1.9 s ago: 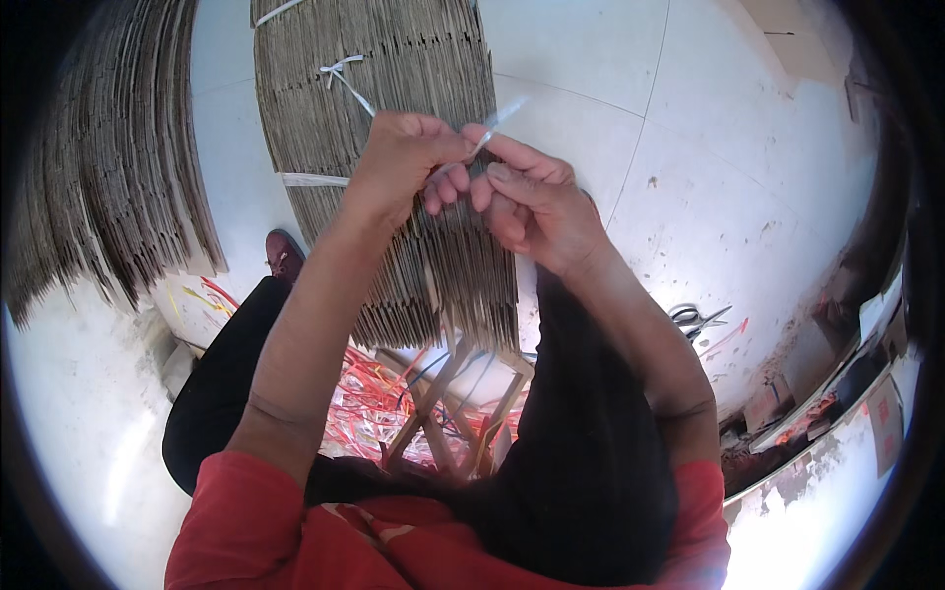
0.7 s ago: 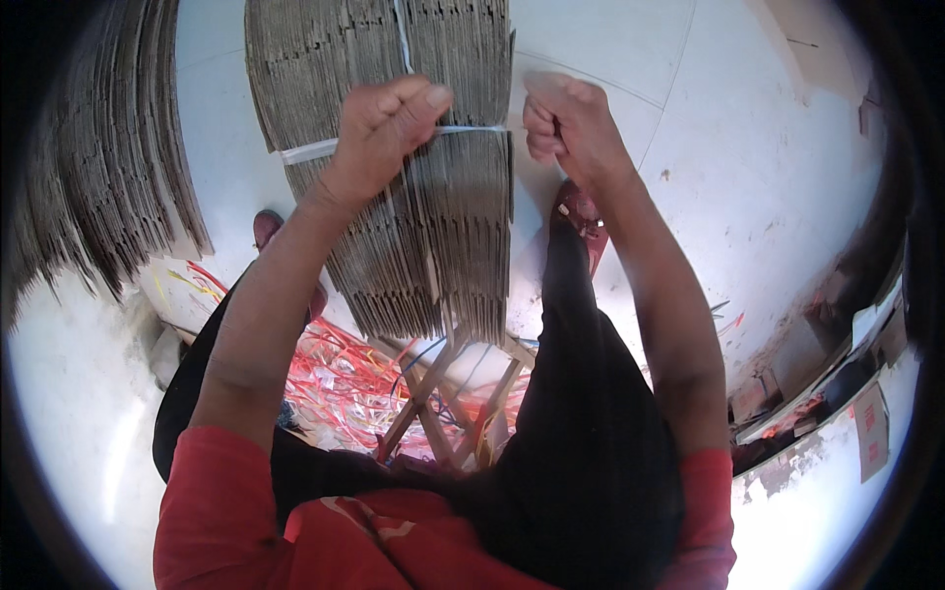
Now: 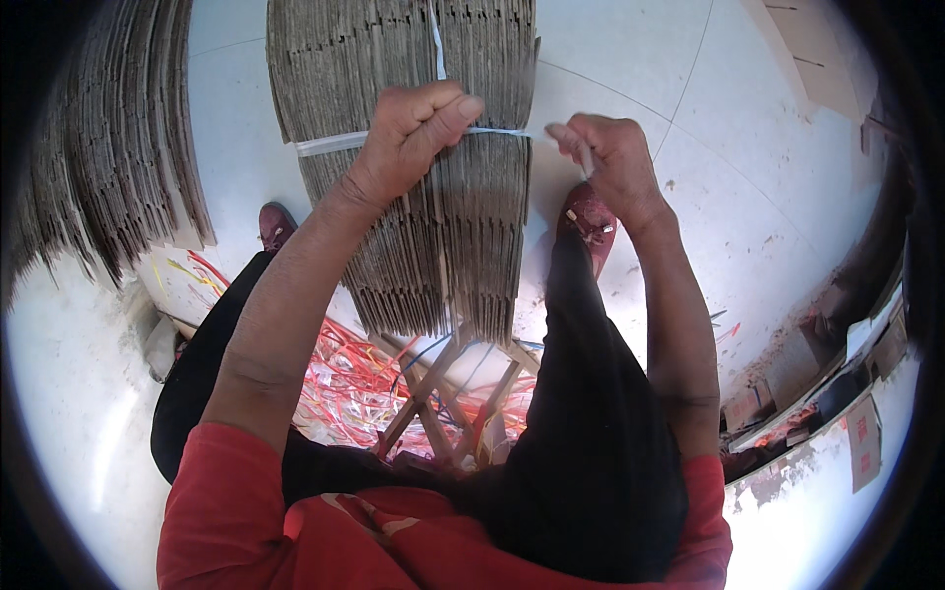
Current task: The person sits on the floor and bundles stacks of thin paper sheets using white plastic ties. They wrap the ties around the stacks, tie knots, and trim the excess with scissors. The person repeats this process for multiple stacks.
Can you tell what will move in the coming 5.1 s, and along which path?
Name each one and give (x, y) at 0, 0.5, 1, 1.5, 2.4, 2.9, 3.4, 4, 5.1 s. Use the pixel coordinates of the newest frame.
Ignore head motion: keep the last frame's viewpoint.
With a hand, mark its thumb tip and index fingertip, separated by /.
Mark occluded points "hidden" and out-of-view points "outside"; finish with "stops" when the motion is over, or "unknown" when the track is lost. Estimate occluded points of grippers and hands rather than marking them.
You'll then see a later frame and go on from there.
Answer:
white plastic tie: (495, 131) (491, 131) (433, 138) (404, 137) (433, 139) (434, 133) (430, 138) (440, 134) (494, 137)
left hand: (476, 103)/(442, 138) (466, 95)/(443, 132) (598, 173)/(590, 174) (522, 154)/(543, 133) (366, 159)/(359, 128) (328, 128)/(327, 121) (341, 172)/(346, 139) (328, 153)/(328, 143) (688, 133)/(671, 129)
right hand: (558, 130)/(563, 142) (560, 76)/(565, 125) (544, 70)/(553, 114) (548, 68)/(557, 116) (551, 73)/(564, 122) (545, 74)/(562, 122) (552, 73)/(564, 117) (548, 75)/(563, 121) (545, 96)/(540, 116)

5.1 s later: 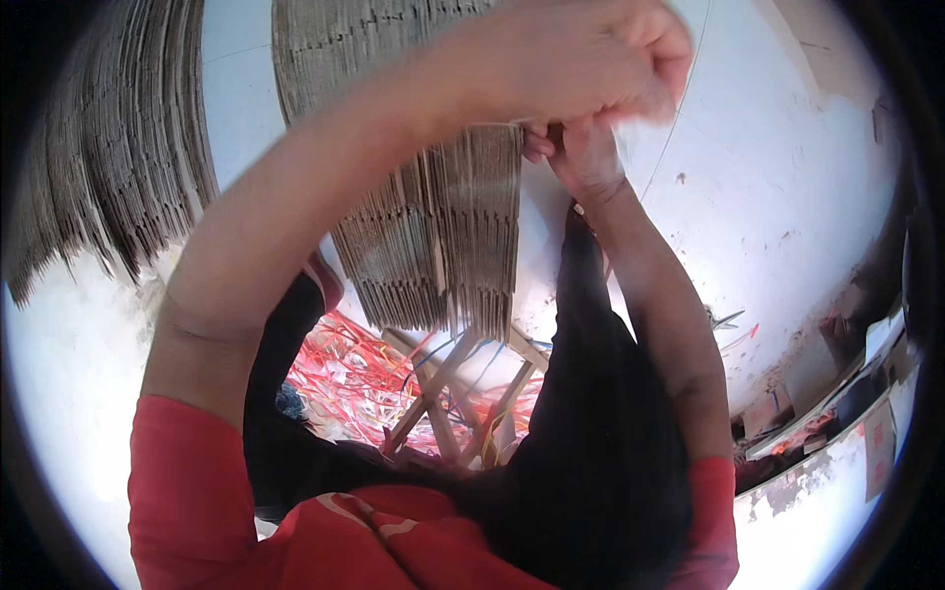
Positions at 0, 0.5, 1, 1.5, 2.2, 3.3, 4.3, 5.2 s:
bundle of flattened cardboard sheets: (406, 37) (406, 37) (406, 37) (406, 37) (406, 37) (406, 37) outside hidden
white plastic tie: (495, 125) (481, 124) (407, 126) (393, 126) (506, 125) (424, 125) (461, 100) hidden
left hand: (686, 111)/(671, 111) (579, 55)/(568, 30) (538, 114)/(532, 113) (535, 127)/(531, 127) (491, 104)/(487, 97) (315, 34)/(287, 19) unknown
right hand: (552, 88)/(548, 109) (562, 121)/(544, 116) (555, 119)/(551, 103) (544, 141)/(539, 131) (551, 148)/(547, 137) (601, 94)/(585, 82) (723, 70)/(681, 37) (697, 35)/(659, 22)

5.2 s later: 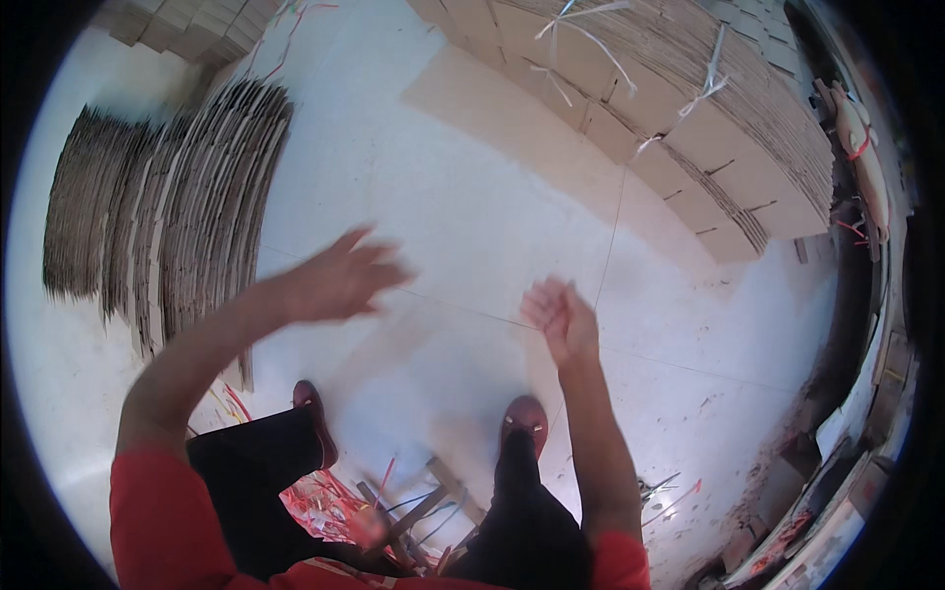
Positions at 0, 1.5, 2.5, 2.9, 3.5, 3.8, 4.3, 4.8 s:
long knotted white plastic strip: hidden hidden hidden (334, 499) (276, 530) (242, 581) (223, 558) (229, 561)
right hand: (571, 283)/(548, 278) (534, 408)/(546, 386) (388, 395)/(393, 389) (264, 506)/(263, 494) (218, 555)/(221, 547) (221, 583)/(231, 569) (184, 555)/(182, 544) unknown

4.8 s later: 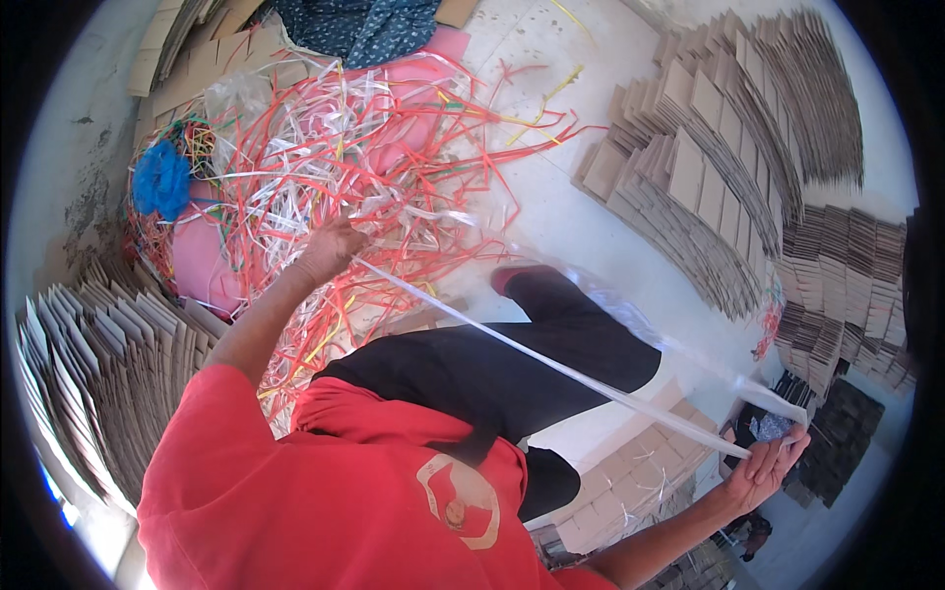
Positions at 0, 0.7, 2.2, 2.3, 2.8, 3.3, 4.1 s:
long knotted white plastic strip: (569, 372) (516, 363) (643, 383) (642, 388) (632, 428) (553, 430) (572, 453)
left hand: (351, 252)/(360, 241) (325, 233)/(337, 221) (447, 289)/(469, 259) (465, 286)/(472, 276) (278, 33)/(280, 45) outside (559, 387)/(543, 412)
right hand: (787, 443)/(797, 425) (719, 453)/(727, 437) (749, 507)/(758, 495) (754, 539)/(766, 524) (694, 549)/(703, 545) (700, 488)/(720, 468) (584, 482)/(587, 479)

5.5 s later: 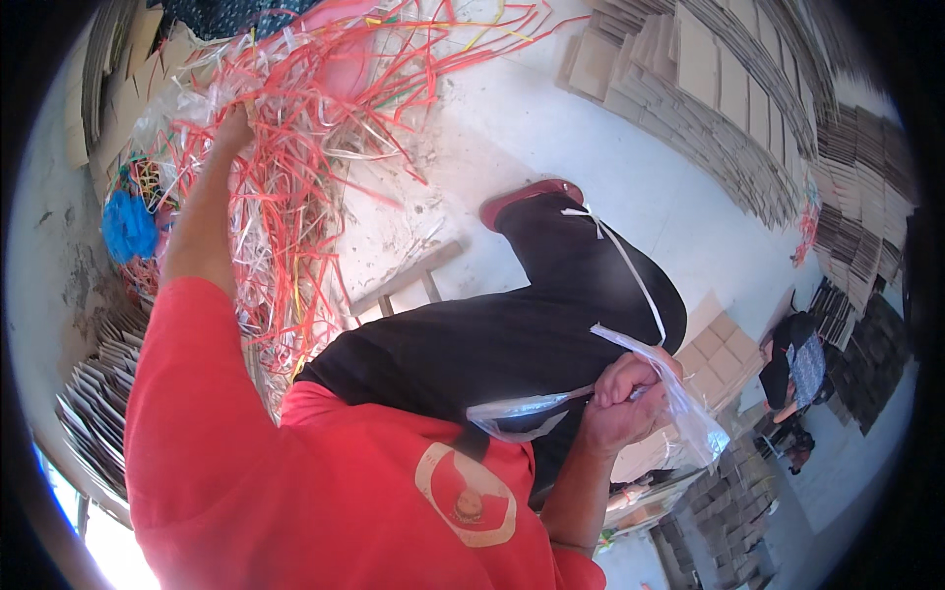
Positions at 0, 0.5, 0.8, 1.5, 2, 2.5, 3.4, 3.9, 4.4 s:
long knotted white plastic strip: (524, 413) (530, 412) (547, 409) (572, 413) (563, 415) (541, 427) (588, 430) (601, 435) (561, 414)
white plastic strip: hidden hidden hidden (319, 258) (311, 131) (369, 135) hidden hidden hidden
long white plastic strip: hidden hidden hidden hidden hidden hidden (285, 244) (33, 296) hidden
left hand: (259, 132)/(259, 119) (416, 252)/(440, 241) (420, 260)/(440, 244) (322, 227)/(322, 222) outside (386, 230)/(384, 208) (293, 265)/(287, 269) unknown
right hand: (679, 389)/(643, 356) (667, 399)/(639, 371) (680, 420)/(646, 377) (686, 418)/(647, 387) (687, 392)/(650, 385) (684, 399)/(647, 381) (689, 415)/(664, 386) (709, 379)/(686, 372) (658, 397)/(649, 398)

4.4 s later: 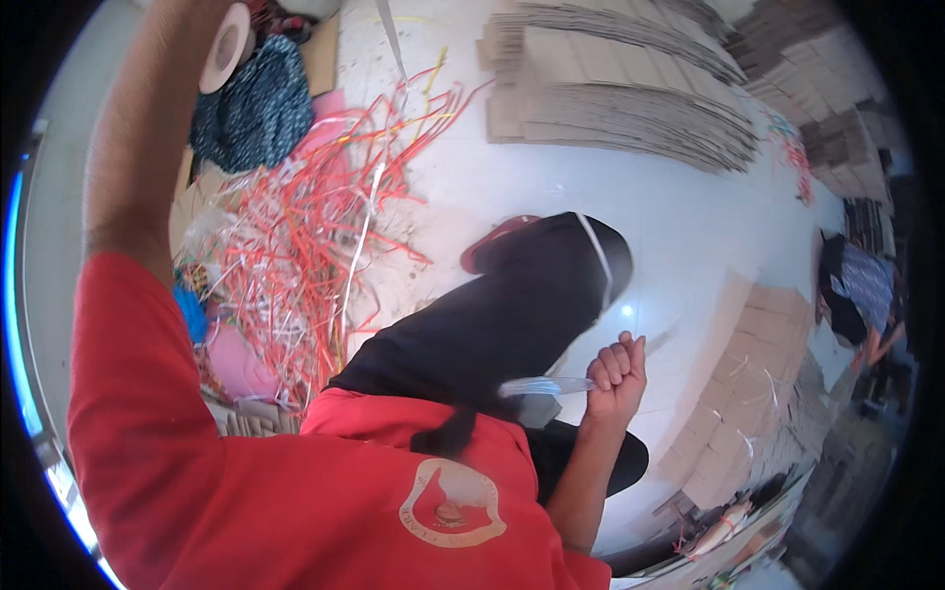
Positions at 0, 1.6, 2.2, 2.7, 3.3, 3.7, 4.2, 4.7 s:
long knotted white plastic strip: (546, 386) (540, 335) (547, 386) (535, 399) (838, 526) (711, 424) (611, 331) (635, 318)
long white plastic strip: hidden (681, 314) (665, 351) (748, 218) hidden (720, 381) (628, 313) (655, 327)
right hand: (647, 337)/(631, 337) (636, 378)/(620, 382) (604, 396)/(591, 402) (644, 409)/(634, 416) unknown

